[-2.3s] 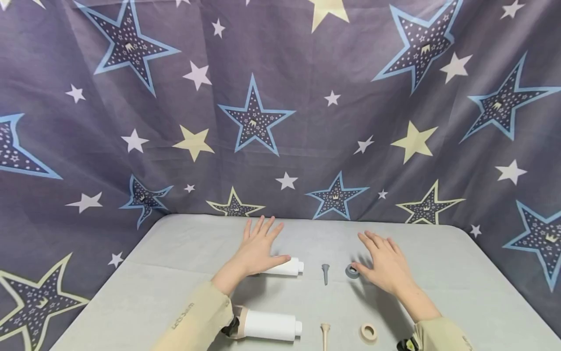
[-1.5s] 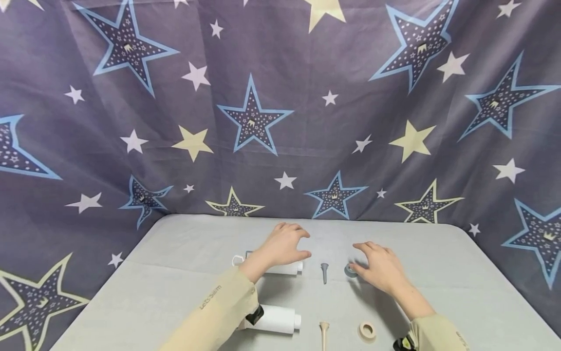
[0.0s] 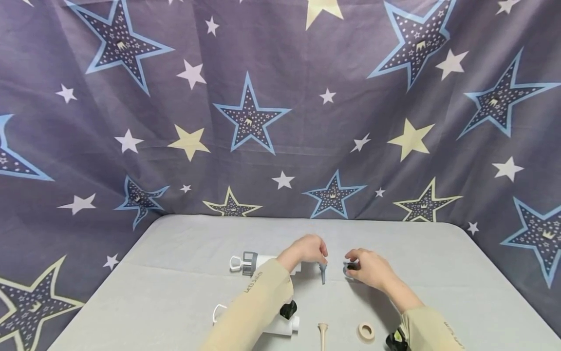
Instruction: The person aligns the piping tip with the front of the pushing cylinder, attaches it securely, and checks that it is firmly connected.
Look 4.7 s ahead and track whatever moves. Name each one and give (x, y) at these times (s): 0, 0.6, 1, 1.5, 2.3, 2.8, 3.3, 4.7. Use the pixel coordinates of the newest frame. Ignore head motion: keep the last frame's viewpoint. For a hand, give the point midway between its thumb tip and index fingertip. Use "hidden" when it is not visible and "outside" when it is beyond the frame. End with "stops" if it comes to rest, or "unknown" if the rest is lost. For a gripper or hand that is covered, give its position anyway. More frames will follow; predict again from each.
long gray piping tip: (323, 274) (323, 274) (323, 273) (322, 273) (320, 270) (320, 263) (317, 256) (311, 248)
gray screw ring: (350, 269) (350, 267) (350, 267) (350, 267) (349, 266) (350, 264) (350, 260) (344, 255)
left hand: (319, 260) (317, 266) (315, 266) (313, 264) (312, 258) (311, 254) (306, 249) (299, 242)
right hand: (340, 264) (340, 266) (339, 266) (340, 268) (340, 266) (340, 265) (339, 258) (334, 252)

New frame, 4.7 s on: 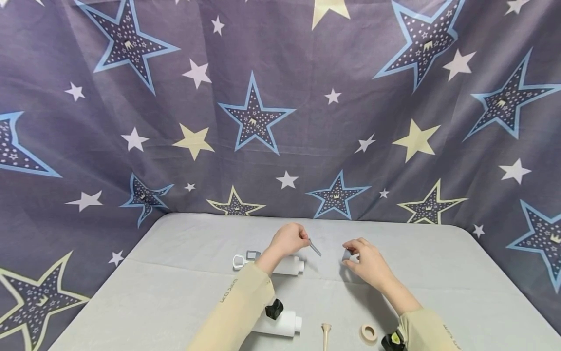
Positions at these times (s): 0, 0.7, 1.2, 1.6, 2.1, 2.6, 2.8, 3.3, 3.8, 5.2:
long gray piping tip: (314, 248) (316, 249) (321, 250) (325, 248) (329, 250) (330, 251) (331, 252) (335, 253) (336, 254) (332, 258)
gray screw ring: (347, 255) (341, 251) (338, 253) (337, 255) (334, 256) (331, 256) (331, 255) (335, 252) (336, 253) (331, 256)
left hand: (302, 242) (305, 242) (310, 242) (314, 242) (319, 242) (320, 245) (321, 249) (325, 253) (326, 253) (290, 251)

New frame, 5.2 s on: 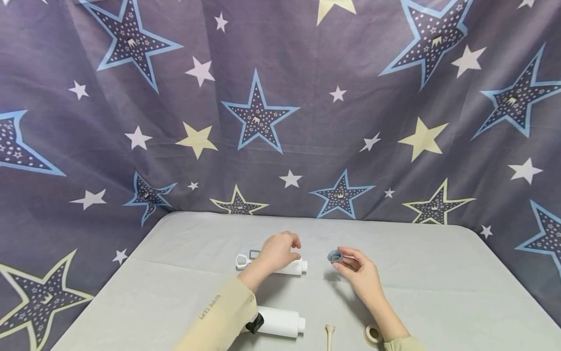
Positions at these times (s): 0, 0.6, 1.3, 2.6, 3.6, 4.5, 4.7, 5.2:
gray screw ring: (335, 256) (333, 259) (331, 261) (328, 258) (322, 262) stops
white piping cylinder with gray cap: (276, 265) (276, 265) (276, 266) (282, 259) (286, 259) stops
left hand: (294, 251) (283, 262) (285, 268) (292, 260) (298, 262) stops
right hand: (330, 255) (328, 259) (326, 260) (322, 257) (316, 260) stops

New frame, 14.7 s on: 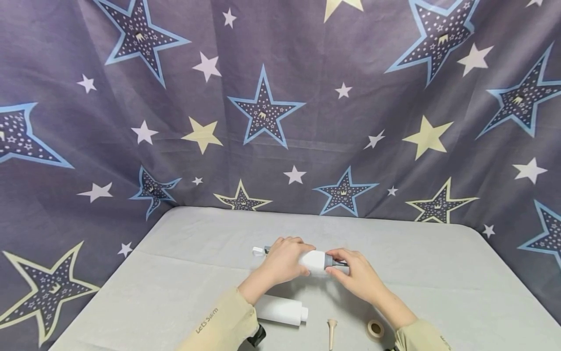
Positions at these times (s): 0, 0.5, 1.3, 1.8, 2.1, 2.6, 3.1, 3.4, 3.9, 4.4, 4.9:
left hand: (307, 261) (307, 257) (307, 252) (304, 250) (303, 252) (300, 254) (301, 256) (301, 255) (304, 255) (308, 261) (317, 277)
right hand: (320, 260) (321, 258) (321, 254) (319, 251) (319, 253) (318, 259) (318, 260) (319, 259) (325, 257) (339, 260) (353, 267)

